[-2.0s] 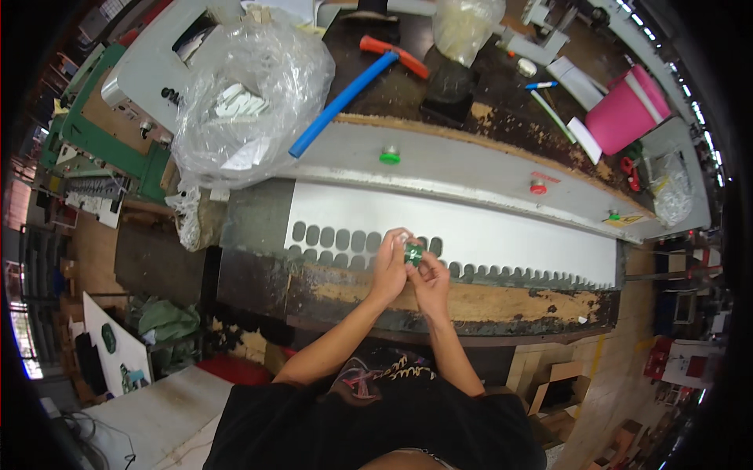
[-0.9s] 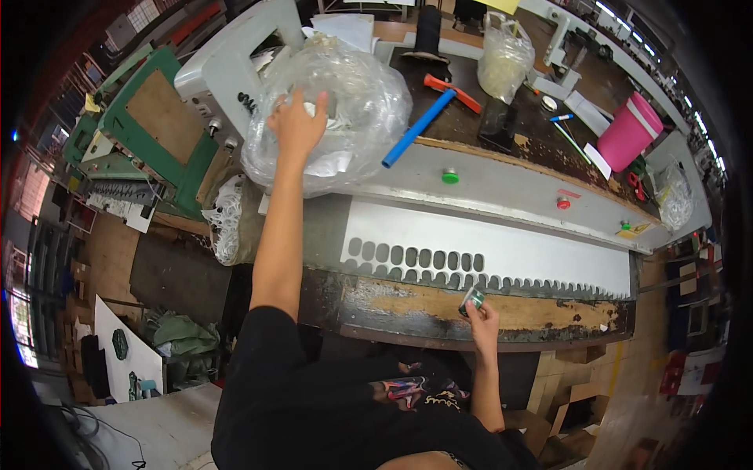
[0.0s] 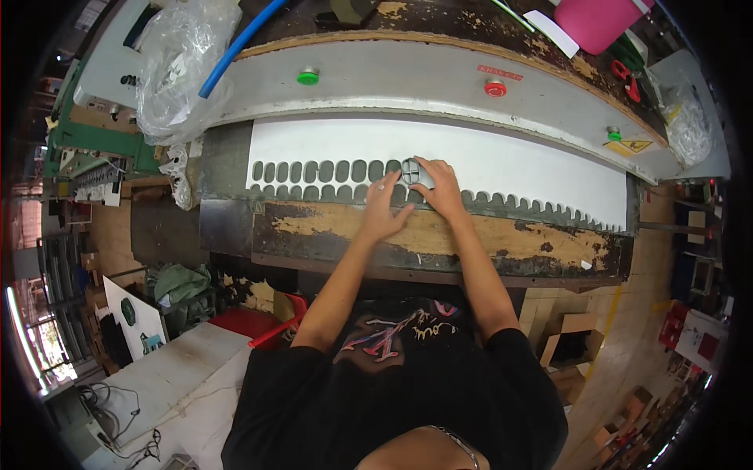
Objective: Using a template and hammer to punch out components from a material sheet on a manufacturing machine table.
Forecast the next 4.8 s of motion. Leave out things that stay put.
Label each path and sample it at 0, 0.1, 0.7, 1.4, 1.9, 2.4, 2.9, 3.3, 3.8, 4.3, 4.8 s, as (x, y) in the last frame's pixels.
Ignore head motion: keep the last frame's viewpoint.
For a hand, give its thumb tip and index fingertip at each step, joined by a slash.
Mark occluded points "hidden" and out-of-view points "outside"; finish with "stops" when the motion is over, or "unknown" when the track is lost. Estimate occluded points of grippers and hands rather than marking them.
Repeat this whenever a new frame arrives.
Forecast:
green oval metal cutting die: (411, 172) (410, 174) (415, 172) (426, 181) (439, 180) (438, 178) (412, 177) (414, 172) (415, 173) (413, 162) (411, 127)
white sheet with oval holes: (435, 168) (435, 168) (435, 168) (435, 168) (435, 168) (435, 168) (435, 168) (435, 168) (435, 168) (435, 168) (436, 137)
worn sliding press table: (429, 230) (429, 230) (429, 230) (429, 230) (429, 230) (429, 230) (429, 230) (429, 230) (429, 230) (429, 230) (427, 184)
left hand: (411, 207)/(396, 171) (411, 211)/(399, 174) (413, 210)/(404, 177) (420, 192)/(418, 172) (277, 92)/(279, 90) (262, 120)/(247, 112) (410, 204)/(398, 171) (408, 204)/(401, 176) (406, 204)/(403, 176) (403, 193)/(402, 167) (309, 90)/(292, 93)
right hand: (412, 187)/(417, 156) (414, 189)/(418, 161) (417, 189)/(424, 159) (431, 185)/(429, 182) (440, 175)/(445, 176) (431, 185)/(441, 155) (413, 189)/(415, 158) (419, 190)/(420, 159) (419, 189)/(423, 160) (418, 177)/(422, 149) (415, 232)/(425, 215)

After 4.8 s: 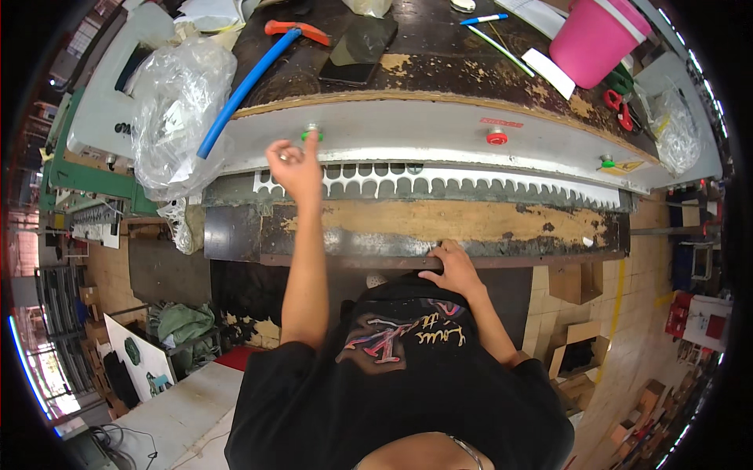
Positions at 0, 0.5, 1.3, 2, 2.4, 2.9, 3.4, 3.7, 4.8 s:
green oval metal cutting die: (414, 168) (414, 168) (414, 168) (449, 228) (444, 259) (450, 260) (446, 269) (446, 250) (437, 245)
white sheet with oval holes: (438, 175) (438, 171) (437, 179) (436, 200) stops
worn sliding press table: (429, 219) (431, 204) (425, 226) (426, 268) stops
stack of white oval cutouts: hidden hidden hidden (417, 220) (418, 219) (416, 218) (418, 213) (396, 229) (417, 247)
left hand: (316, 137)/(298, 140) (382, 230)/(372, 229) (390, 275)/(385, 259) (416, 247)/(403, 223) (423, 230)/(411, 213) (419, 226)/(411, 217) (414, 221)/(408, 217) (405, 233)/(401, 225) (422, 236)/(431, 233)
right hand: (425, 270)/(432, 253) (426, 262)/(434, 244) (434, 277)/(439, 261) (448, 229)/(451, 217) (452, 257)/(449, 243) (457, 259)/(460, 252) (453, 267)/(450, 265) (448, 255)/(445, 250) (429, 257)/(429, 235)

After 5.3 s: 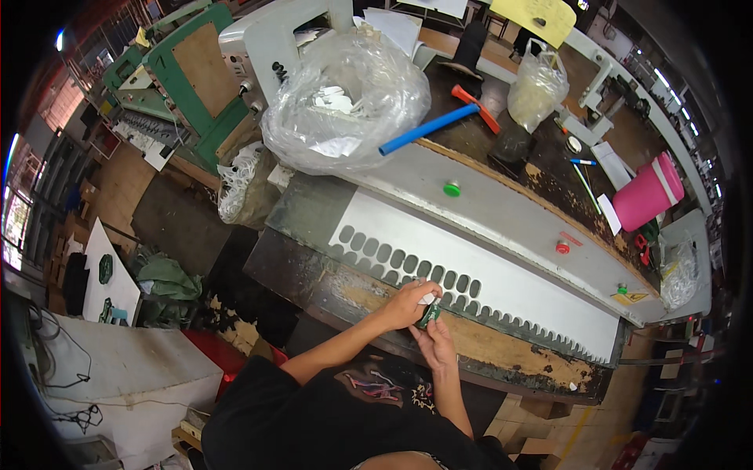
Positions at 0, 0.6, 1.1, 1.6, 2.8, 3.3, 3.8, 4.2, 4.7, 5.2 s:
green oval metal cutting die: (431, 313) (415, 308) (454, 319) (492, 287) (486, 291) stops
white sheet with oval holes: (485, 278) (485, 278) (485, 278) (485, 278) (485, 278) (485, 278) (489, 293) (490, 293) (494, 288) (495, 283)
worn sliding press table: (447, 329) (447, 329) (447, 329) (447, 329) (447, 329) (447, 329) (461, 325) (462, 324) (467, 320) (473, 338)
stack of white oval cutouts: (427, 298) (408, 298) (333, 77) hidden hidden hidden hidden hidden hidden hidden
left hand: (427, 301)/(438, 291) (416, 295)/(423, 292) (331, 77)/(328, 69) (432, 284)/(432, 278) (469, 324)/(473, 296) (457, 291)/(456, 274) (419, 234)/(402, 242) (427, 348)/(423, 336) (419, 350)/(422, 337) (465, 302)/(469, 273)
right hand: (431, 319)/(423, 306) (407, 319)/(414, 304) (440, 323)/(452, 328) (481, 292)/(497, 291) (481, 309)/(488, 284) (481, 324)/(495, 303) (449, 370)/(457, 356) (452, 369)/(461, 356) (461, 368)/(468, 356) (472, 292)/(484, 285)

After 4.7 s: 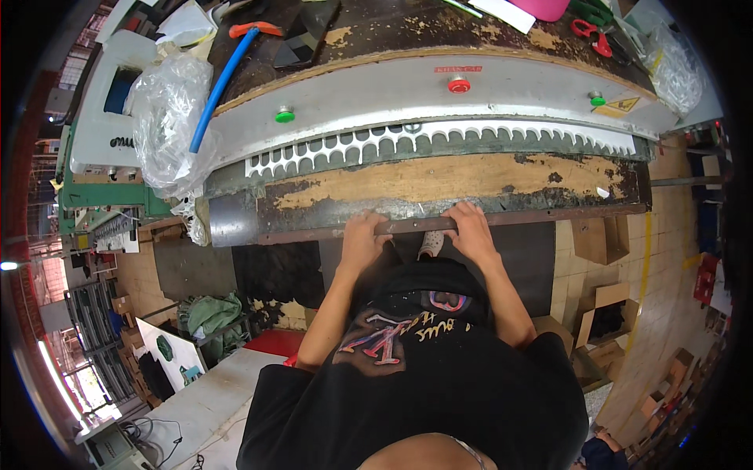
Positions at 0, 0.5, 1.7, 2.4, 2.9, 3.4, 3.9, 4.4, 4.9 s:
green oval metal cutting die: (413, 127) (416, 137) (439, 151) (431, 167) (435, 180) (442, 158) (436, 132) (436, 136) (431, 131)
worn sliding press table: (429, 180) (439, 194) stops
stack of white oval cutouts: hidden hidden (430, 157) (411, 163) (405, 167) (366, 164) (427, 178) (431, 184) (358, 158)
left hand: (389, 237)/(383, 222) (408, 163)/(391, 132) (434, 144)/(437, 141) (417, 145)/(434, 164) (415, 150)/(424, 170) (387, 148)/(383, 155) (444, 177)/(424, 146) (449, 185)/(429, 152) (380, 143)/(374, 144)
right hand: (448, 234)/(448, 218) (411, 149)/(423, 135) (436, 176)/(434, 165) (430, 192)/(425, 174) (426, 197)/(420, 190) (431, 172)/(438, 171) (442, 153)/(440, 126) (447, 155)/(441, 127) (454, 179)/(457, 155)

